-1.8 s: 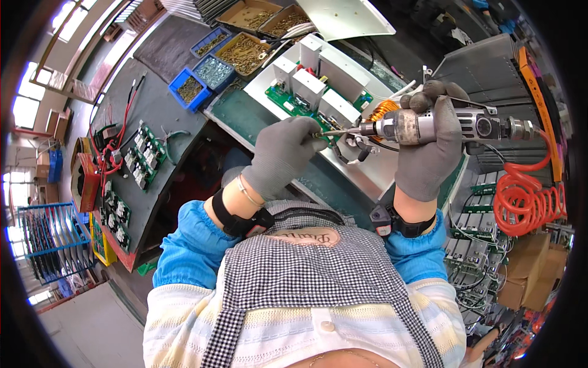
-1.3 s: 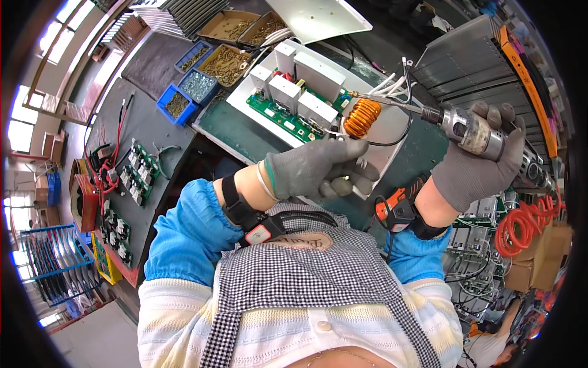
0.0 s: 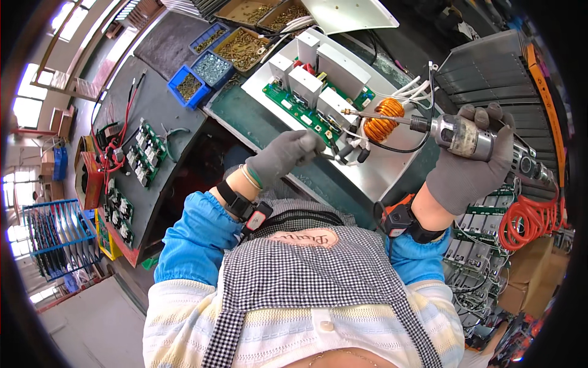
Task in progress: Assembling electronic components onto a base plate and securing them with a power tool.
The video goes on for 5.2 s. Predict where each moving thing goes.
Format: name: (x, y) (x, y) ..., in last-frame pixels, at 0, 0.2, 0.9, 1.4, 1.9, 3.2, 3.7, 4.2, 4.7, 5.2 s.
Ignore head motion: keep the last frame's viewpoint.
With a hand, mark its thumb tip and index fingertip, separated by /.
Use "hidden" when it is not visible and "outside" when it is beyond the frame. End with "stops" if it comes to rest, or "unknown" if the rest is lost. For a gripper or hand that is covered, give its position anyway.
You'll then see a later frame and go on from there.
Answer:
silver pneumatic screwdriver: (470, 141) (464, 138) (426, 125) (399, 94) (355, 59) (481, 165) (460, 174) (443, 179) (413, 198) (403, 177)
brass screw: (346, 111) (337, 117) (314, 127) (306, 126) hidden hidden hidden hidden hidden hidden
left hand: (309, 132)/(319, 143) (324, 136)/(324, 148) (329, 138)/(318, 147) (328, 136)/(318, 145) (330, 135)/(320, 145) (222, 99)/(231, 96) outside/(245, 4) (223, 48)/(235, 41) (221, 46)/(227, 43) (218, 39)/(222, 34)
right hand: (509, 136)/(504, 117) (496, 127)/(496, 109) (404, 106)/(425, 77) (349, 87)/(361, 64) (305, 79)/(312, 50) (507, 170)/(515, 135) (499, 181)/(509, 153) (480, 205)/(494, 157) (455, 213)/(489, 180) (448, 199)/(490, 169)

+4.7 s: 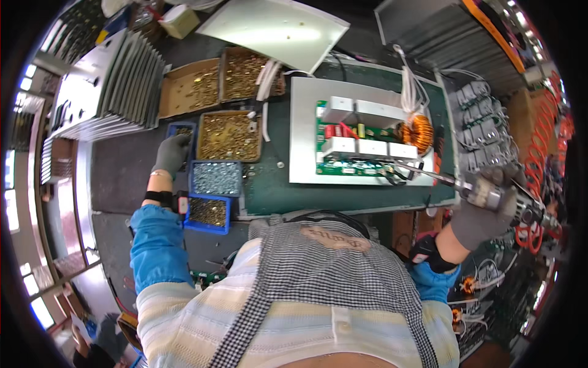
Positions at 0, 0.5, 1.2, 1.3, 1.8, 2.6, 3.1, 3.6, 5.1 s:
silver pneumatic screwdriver: (490, 196) (486, 193) (492, 202) (488, 198) (469, 160) (465, 126) (469, 128) (476, 180) (475, 177)
brass screw: hidden hidden hidden hidden (346, 135) (365, 73) (373, 42) (420, 63) (483, 128)
left hand: (188, 145)/(189, 138) (180, 141)/(178, 133) (295, 110)/(309, 120) (325, 112)/(339, 130) (344, 114)/(352, 134) (378, 46)/(374, 65) (367, 30)/(362, 57) (484, 167)/(473, 159) (486, 17)/(483, 14)
right hand: (511, 196)/(515, 170) (510, 196)/(518, 172) (520, 223)/(535, 194) (519, 218)/(531, 186) (494, 158)/(502, 129) (490, 166)/(475, 107) (477, 173)/(484, 119) (449, 198)/(471, 150) (470, 195)/(470, 180)

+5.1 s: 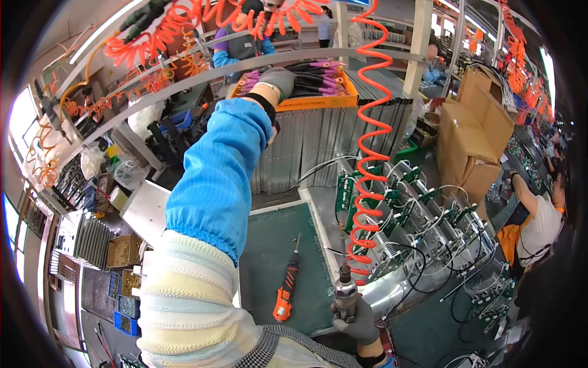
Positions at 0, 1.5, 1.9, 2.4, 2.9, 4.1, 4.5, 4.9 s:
silver pneumatic screwdriver: (345, 294) (271, 346) (230, 357) (191, 367) (194, 367) (191, 354) stops
black cable with pink ends: hidden (158, 231) (133, 213) (170, 210) (214, 232) (267, 247) stops
brass screw: (341, 225) (210, 288) (188, 298) (162, 309) (166, 312) hidden hidden hidden
left hand: (289, 82)/(291, 81) (138, 231)/(145, 220) (121, 242)/(122, 226) (137, 275)/(143, 253) (164, 301)/(174, 283) (222, 294)/(234, 287) (225, 292)/(234, 288) (228, 289)/(236, 286)
right hand: (333, 321)/(337, 301) outside/(272, 336) outside/(234, 351) outside/(199, 362) outside/(203, 364) (182, 365)/(194, 351) (183, 364)/(188, 358) (182, 360)/(187, 357)

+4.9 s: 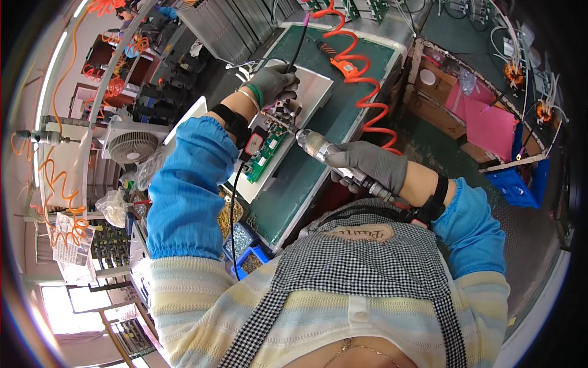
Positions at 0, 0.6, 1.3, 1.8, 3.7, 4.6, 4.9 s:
silver pneumatic screwdriver: (331, 155) (395, 133) (374, 52) (333, 30) hidden hidden hidden
metal base plate with circuit board and coil: (276, 129) (276, 129) (276, 129) (276, 129) (300, 73) (219, 176) (166, 269)
black cable with pink ends: (295, 57) (315, 88) (312, 99) (328, 105) hidden hidden hidden
left hand: (296, 77)/(299, 74) (285, 97)/(281, 90) (275, 119)/(272, 118) (250, 187)/(248, 188) (293, 122)/(291, 108) (233, 201)/(228, 191) (207, 287)/(203, 279)
right hand: (328, 159)/(330, 170) (405, 162)/(392, 136) (373, 65)/(372, 51) (327, 38)/(323, 33) (362, 50)/(364, 43) (242, 89)/(236, 93) (137, 234)/(147, 238)

